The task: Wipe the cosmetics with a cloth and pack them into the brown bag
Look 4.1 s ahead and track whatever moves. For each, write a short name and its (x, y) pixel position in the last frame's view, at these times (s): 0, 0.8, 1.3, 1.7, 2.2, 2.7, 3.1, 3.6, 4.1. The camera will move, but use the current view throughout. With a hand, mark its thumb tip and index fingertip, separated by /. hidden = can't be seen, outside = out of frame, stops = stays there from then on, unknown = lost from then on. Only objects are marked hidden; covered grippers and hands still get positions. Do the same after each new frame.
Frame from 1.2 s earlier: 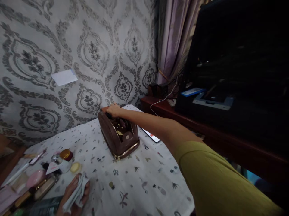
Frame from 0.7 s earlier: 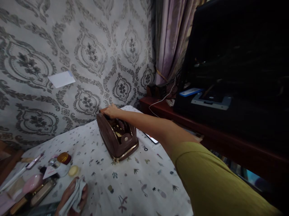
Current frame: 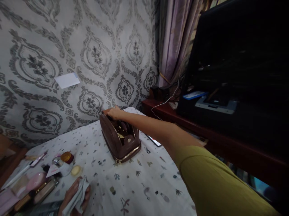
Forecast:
white cloth: (78, 196) (77, 198) (83, 195) (87, 192) (92, 189) (86, 193) (84, 209) (80, 212) (83, 203)
white bottle with silver cap: (62, 166) (62, 166) (57, 162) (55, 164) (95, 168) (88, 176) (80, 187) (77, 196) (85, 183)
left hand: (81, 185)/(82, 181) (80, 181)/(76, 184) (58, 165)/(50, 157) (55, 166)/(54, 164) (96, 179)/(93, 164) (93, 182)/(89, 175) (85, 181)/(78, 178) (78, 179)/(74, 186) (83, 179)/(82, 169)
right hand: (112, 118)/(110, 117) (81, 155)/(96, 156) (82, 190)/(92, 196) (88, 184)/(93, 187) (97, 167)/(89, 182) (92, 181)/(84, 186) (86, 205)/(89, 193) outside/(85, 204) outside/(88, 197)

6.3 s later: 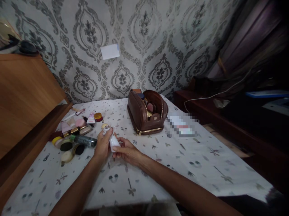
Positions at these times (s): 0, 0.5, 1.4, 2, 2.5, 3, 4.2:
white cloth: (112, 139) (109, 136) (109, 139) (108, 138) (109, 141) (115, 153) (112, 137)
white bottle with silver cap: (113, 140) (115, 136) (115, 137) (114, 136) (114, 134) (118, 142) (121, 135)
left hand: (113, 128)/(112, 132) (110, 126)/(110, 127) (112, 128)/(113, 123) (110, 127)/(111, 125) (113, 129)/(117, 127) (124, 148)/(122, 150) (110, 128)/(118, 125)
right hand: (112, 147)/(115, 142) (118, 138)/(115, 141) (119, 137)/(117, 140) (117, 139)/(116, 141) (121, 135)/(115, 141) (120, 133)/(125, 140) (128, 129)/(130, 136)

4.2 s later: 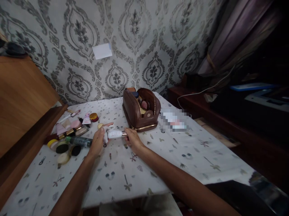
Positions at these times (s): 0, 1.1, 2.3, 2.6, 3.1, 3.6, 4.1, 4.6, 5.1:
white cloth: (107, 136) (106, 135) (107, 141) (107, 141) (111, 139) (110, 138) (111, 139) (112, 132) (118, 137)
white bottle with silver cap: (116, 134) (112, 137) (112, 136) (114, 136) (117, 138) (116, 136) (119, 139) (121, 136) (121, 137)
left hand: (104, 127)/(112, 124) (100, 125)/(109, 129) (107, 126)/(112, 132) (108, 127)/(110, 131) (120, 144)/(120, 131) (119, 138)/(120, 132) (120, 135)/(121, 133) (110, 130)/(113, 124) (120, 137)/(121, 134)
right hand: (123, 128)/(125, 133) (121, 129)/(124, 138) (120, 130)/(121, 135) (123, 126)/(120, 134) (123, 125)/(122, 134) (123, 125)/(124, 134) (125, 122)/(124, 132) (128, 121)/(130, 131) (124, 124)/(126, 136)

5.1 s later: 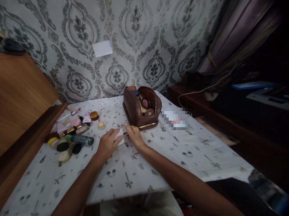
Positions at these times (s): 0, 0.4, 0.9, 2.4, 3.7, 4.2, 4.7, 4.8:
white cloth: (119, 136) (113, 142) (113, 130) (111, 133) (115, 128) (103, 125) (107, 130) (108, 132)
white bottle with silver cap: (123, 136) (118, 139) (121, 132) (117, 136) (120, 134) (114, 135) (113, 132) (114, 130)
left hand: (122, 135)/(122, 133) (115, 131)/(113, 136) (116, 129)/(115, 122) (113, 128)/(112, 128) (116, 131)/(115, 121) (104, 123)/(106, 130) (101, 122)/(112, 130) (105, 123)/(116, 133)
right hand: (125, 123)/(127, 134) (121, 126)/(126, 136) (126, 121)/(128, 131) (119, 127)/(117, 135) (119, 131)/(120, 136) (117, 134)/(113, 141) (115, 130)/(114, 138) (116, 130)/(117, 135)

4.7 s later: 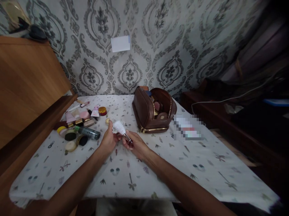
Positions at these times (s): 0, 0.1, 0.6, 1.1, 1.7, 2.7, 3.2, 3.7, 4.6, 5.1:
white cloth: (116, 127) (117, 129) (122, 133) (119, 145) hidden hidden hidden hidden (155, 122) (154, 123)
white bottle with silver cap: (122, 130) (123, 129) (126, 130) (133, 135) (188, 88) (147, 88) hidden hidden hidden hidden
left hand: (112, 118)/(121, 129) (115, 120)/(125, 132) (120, 123)/(123, 125) (124, 127)/(125, 131) (153, 115)/(155, 110) stops
right hand: (125, 129)/(122, 137) (126, 129)/(125, 134) (126, 133)/(127, 131) (132, 141)/(131, 134) (195, 86)/(193, 86) (148, 91)/(145, 89) unknown

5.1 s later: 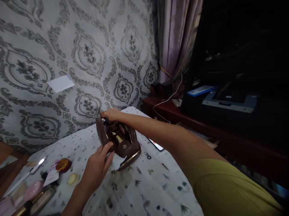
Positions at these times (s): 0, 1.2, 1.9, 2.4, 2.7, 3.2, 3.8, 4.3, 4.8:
white cloth: (116, 162) hidden (80, 209) (56, 211) (40, 213) (14, 215) outside (85, 197) outside
dark green bottle: outside outside outside outside outside (41, 214) (83, 191) (96, 185) (90, 195)
left hand: (111, 152)/(114, 144) (107, 169)/(109, 159) (76, 197)/(81, 197) outside outside/(17, 214) outside (72, 186)/(72, 174) (84, 183)/(85, 173) (70, 187)/(74, 180)
right hand: (110, 122)/(107, 119) (104, 207)/(114, 205) outside outside outside outside outside/(82, 202) (85, 214)/(86, 194) outside/(90, 202)

